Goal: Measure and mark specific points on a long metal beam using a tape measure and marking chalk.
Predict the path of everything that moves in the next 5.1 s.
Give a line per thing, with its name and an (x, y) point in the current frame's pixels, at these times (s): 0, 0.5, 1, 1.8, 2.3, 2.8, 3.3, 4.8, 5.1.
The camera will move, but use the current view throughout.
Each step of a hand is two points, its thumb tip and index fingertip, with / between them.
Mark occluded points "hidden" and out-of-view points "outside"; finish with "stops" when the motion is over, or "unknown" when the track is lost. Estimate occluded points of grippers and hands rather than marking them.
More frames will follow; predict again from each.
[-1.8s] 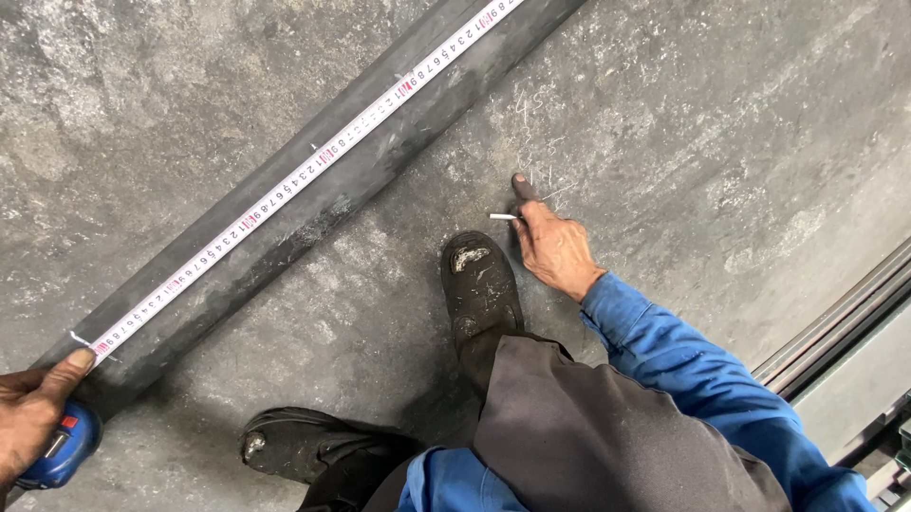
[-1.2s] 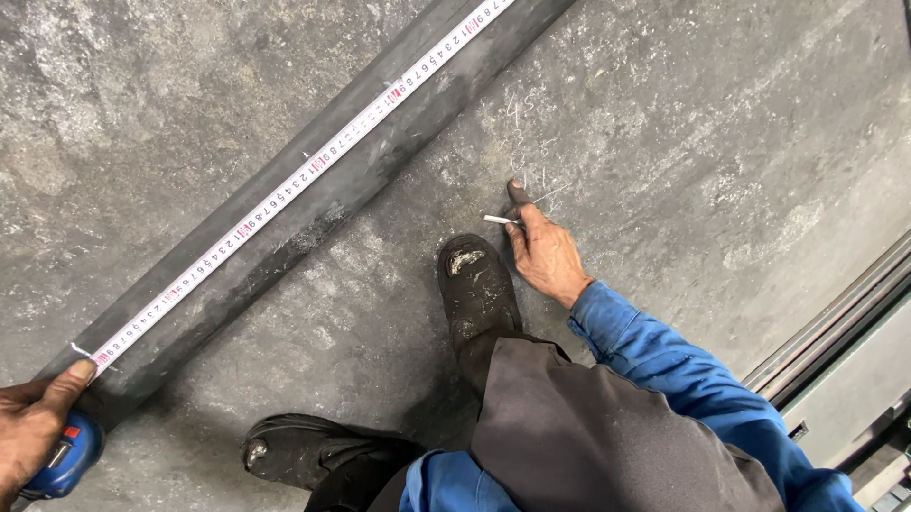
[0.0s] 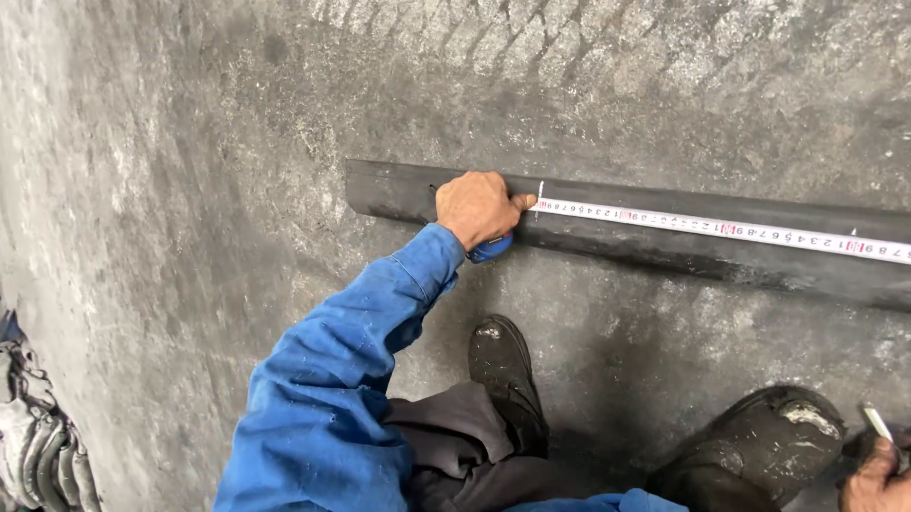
white chalk stick: (877, 422) (885, 440) (859, 427) (856, 440) (870, 441) (875, 455) (864, 448) (846, 443) (856, 440)
blue tape measure: (491, 247) (485, 250) (472, 243) (481, 244) (473, 252) (451, 244) (443, 235) (435, 233) (430, 231)
left hand: (527, 199)/(488, 210) (537, 209)/(489, 218) (515, 201)/(468, 216) (523, 204)/(480, 213) (530, 218)/(482, 231) (502, 209)/(465, 213) (492, 202)/(456, 204) (488, 201)/(446, 207) (485, 200)/(443, 201)
right hand: (891, 440)/(892, 435) (904, 475)/outside (864, 455)/(889, 442) (870, 464)/(887, 467) (892, 479)/outside (885, 478)/outside (873, 476)/(882, 470) (853, 469)/(898, 458) (862, 467)/(885, 461)

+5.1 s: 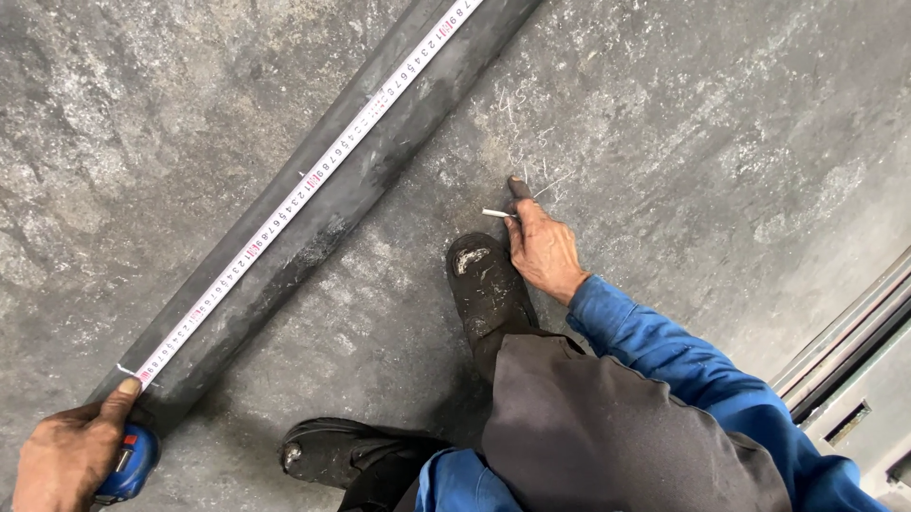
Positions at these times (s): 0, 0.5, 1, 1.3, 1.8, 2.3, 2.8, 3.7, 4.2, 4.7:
right hand: (515, 223)/(516, 206) (511, 226)/(515, 210) (510, 231)/(514, 214) (507, 232)/(511, 215) (507, 233)/(511, 200) (506, 235)/(509, 219) (505, 234)/(509, 222) (505, 237)/(509, 217) (503, 238)/(506, 218) (502, 237)/(505, 224)

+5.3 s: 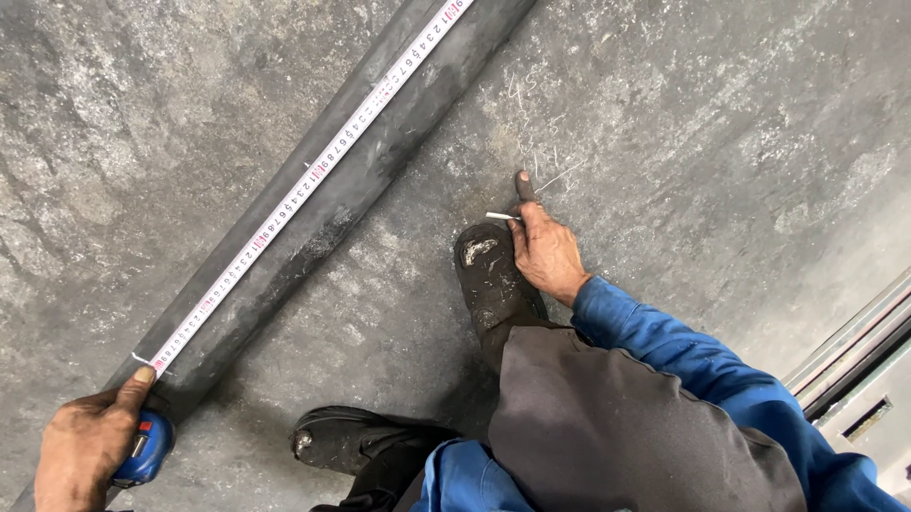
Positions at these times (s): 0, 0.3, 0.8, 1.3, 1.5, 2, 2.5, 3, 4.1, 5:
white chalk stick: (500, 216) (500, 217) (500, 216) (498, 215) (497, 215) (498, 217) (497, 216) (508, 219) (544, 213) (549, 204)
right hand: (518, 226)/(521, 215) (517, 227)/(520, 211) (516, 227)/(517, 210) (515, 226)/(516, 202) (515, 226)/(517, 197) (516, 226)/(519, 194) (515, 227)/(516, 211) (522, 230)/(525, 216) (552, 231)/(555, 221) (558, 223)/(561, 213)

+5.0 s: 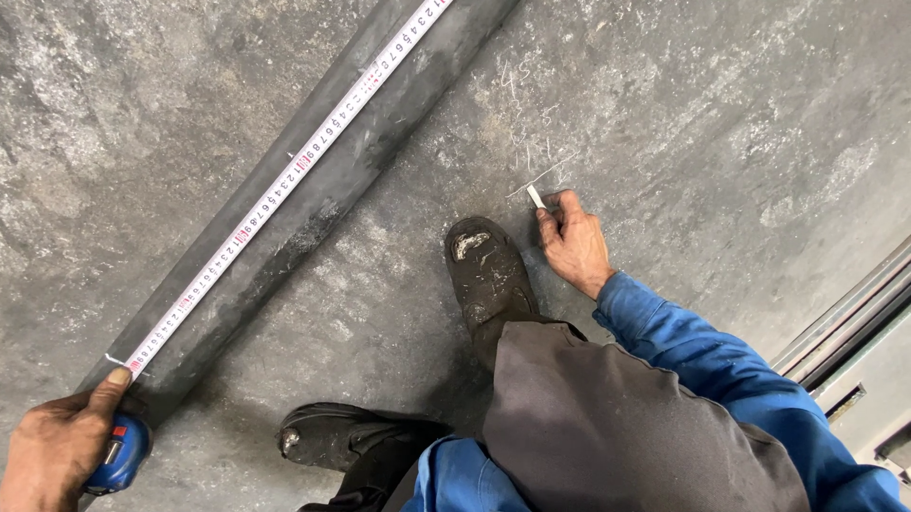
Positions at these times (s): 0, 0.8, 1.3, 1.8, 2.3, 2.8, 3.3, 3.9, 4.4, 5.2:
white chalk stick: (535, 198) (544, 208) (539, 211) (543, 226) (542, 230) (543, 230) (541, 229) (535, 210) (570, 195) (562, 222)
blue tape measure: (117, 454) (119, 453) (118, 455) (120, 454) (117, 459) (120, 457) (122, 464) (108, 475) (137, 453) (159, 453)
left hand: (121, 379)/(99, 409) (121, 379)/(98, 409) (122, 380)/(100, 410) (125, 378)/(103, 410) (119, 383)/(98, 417) (124, 381)/(101, 411) (124, 389)/(101, 423) (78, 405)/(75, 460) (107, 388)/(105, 435) (146, 379)/(142, 430)
right hand: (544, 216)/(548, 207) (553, 226)/(556, 218) (551, 228)/(552, 221) (558, 244)/(557, 240) (555, 248)/(555, 244) (559, 250)/(556, 245) (557, 248)/(553, 244) (549, 227)/(547, 216) (582, 200)/(588, 198) (576, 235)/(577, 232)

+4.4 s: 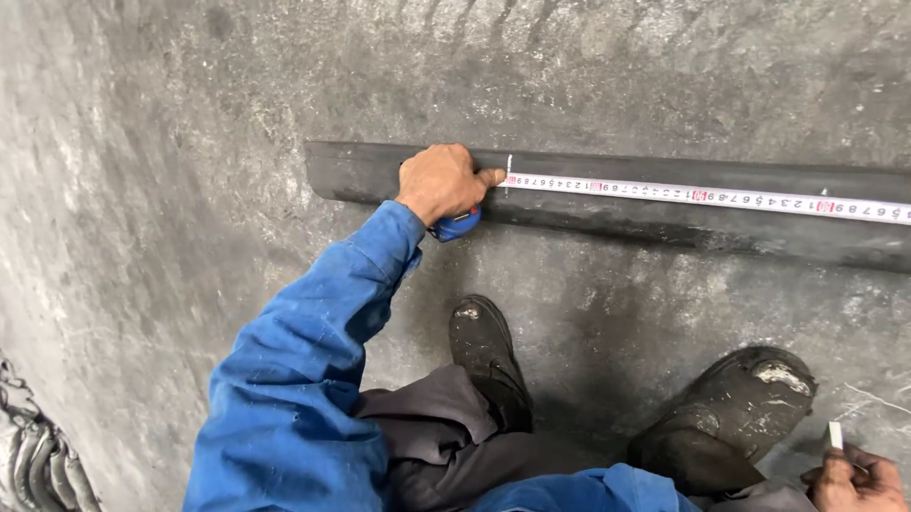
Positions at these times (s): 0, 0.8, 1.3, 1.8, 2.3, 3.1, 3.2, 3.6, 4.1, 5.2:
white chalk stick: (836, 435) (858, 456) (863, 466) (859, 469) stops
blue tape measure: (457, 223) (459, 236) (448, 237) (439, 233) (433, 232) (430, 231) (430, 231) (429, 228) stops
left hand: (498, 176)/(458, 195) (508, 194)/(464, 213) (498, 196)/(460, 209) (487, 197)/(451, 202) (481, 195)/(444, 198) (480, 196)/(444, 196) (478, 195)/(444, 195) (476, 193)/(445, 196) stops
right hand: (844, 452)/(849, 458) (862, 482)/(861, 479) (866, 486)/(871, 482) (852, 476)/(857, 477) (852, 474)/(860, 474) (848, 476)/(854, 475) stops

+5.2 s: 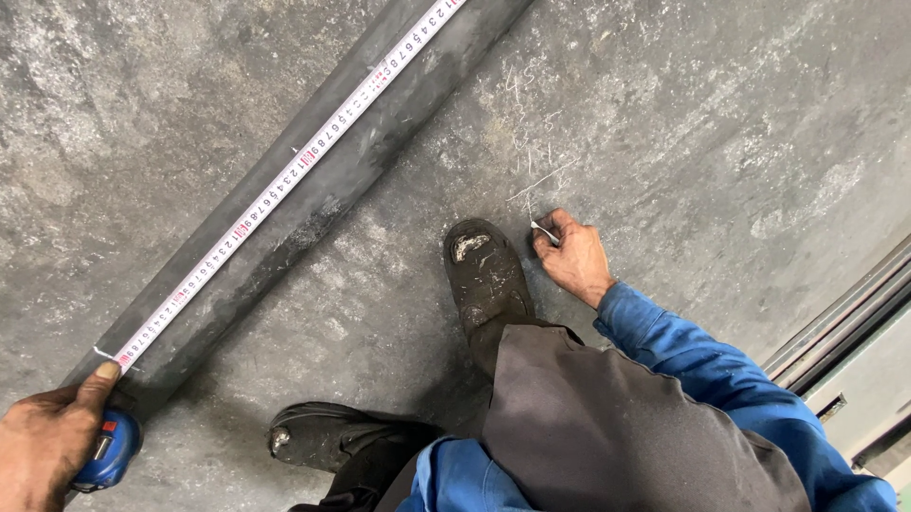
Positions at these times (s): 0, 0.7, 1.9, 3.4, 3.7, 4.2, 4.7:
white chalk stick: (544, 232) (542, 232) (541, 235) (546, 229) (546, 225) (560, 198) (568, 146)
blue tape measure: (105, 452) (102, 450) (103, 460) (117, 458) (116, 458) (129, 447) (123, 446)
left hand: (107, 375)/(86, 400) (104, 373)/(83, 400) (103, 380)/(84, 408) (112, 377)/(109, 426) (116, 378)/(107, 427) (127, 371)/(108, 397) (125, 371)/(107, 398)
right hand: (543, 239)/(542, 237) (542, 240)/(541, 237) (540, 242)/(539, 239) (543, 232)/(544, 227) (545, 229)/(549, 221) (551, 199)/(556, 200) (568, 151)/(569, 139)

